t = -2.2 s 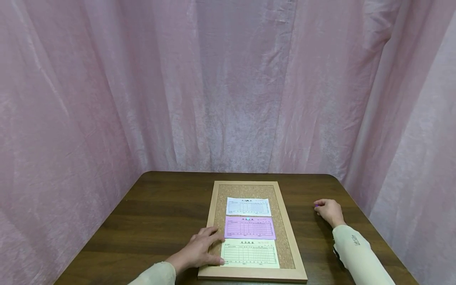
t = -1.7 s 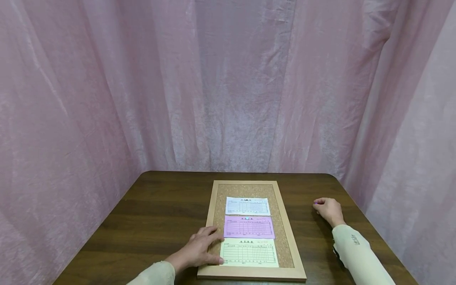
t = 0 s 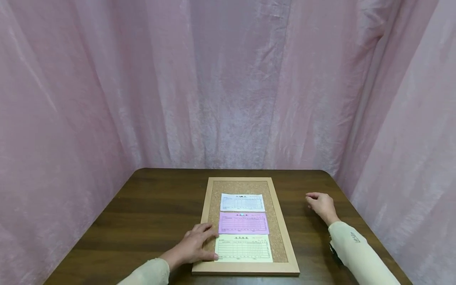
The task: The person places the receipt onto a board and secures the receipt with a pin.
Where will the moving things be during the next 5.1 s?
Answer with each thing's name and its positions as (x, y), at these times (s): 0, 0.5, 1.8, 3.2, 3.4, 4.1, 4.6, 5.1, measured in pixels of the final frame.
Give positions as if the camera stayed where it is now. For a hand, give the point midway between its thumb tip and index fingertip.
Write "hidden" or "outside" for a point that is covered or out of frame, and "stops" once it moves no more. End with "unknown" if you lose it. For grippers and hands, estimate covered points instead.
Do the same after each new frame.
purple push pin: (305, 197) (301, 195) (260, 216) (242, 236) stops
right hand: (303, 196) (295, 195) (257, 217) (238, 236) stops

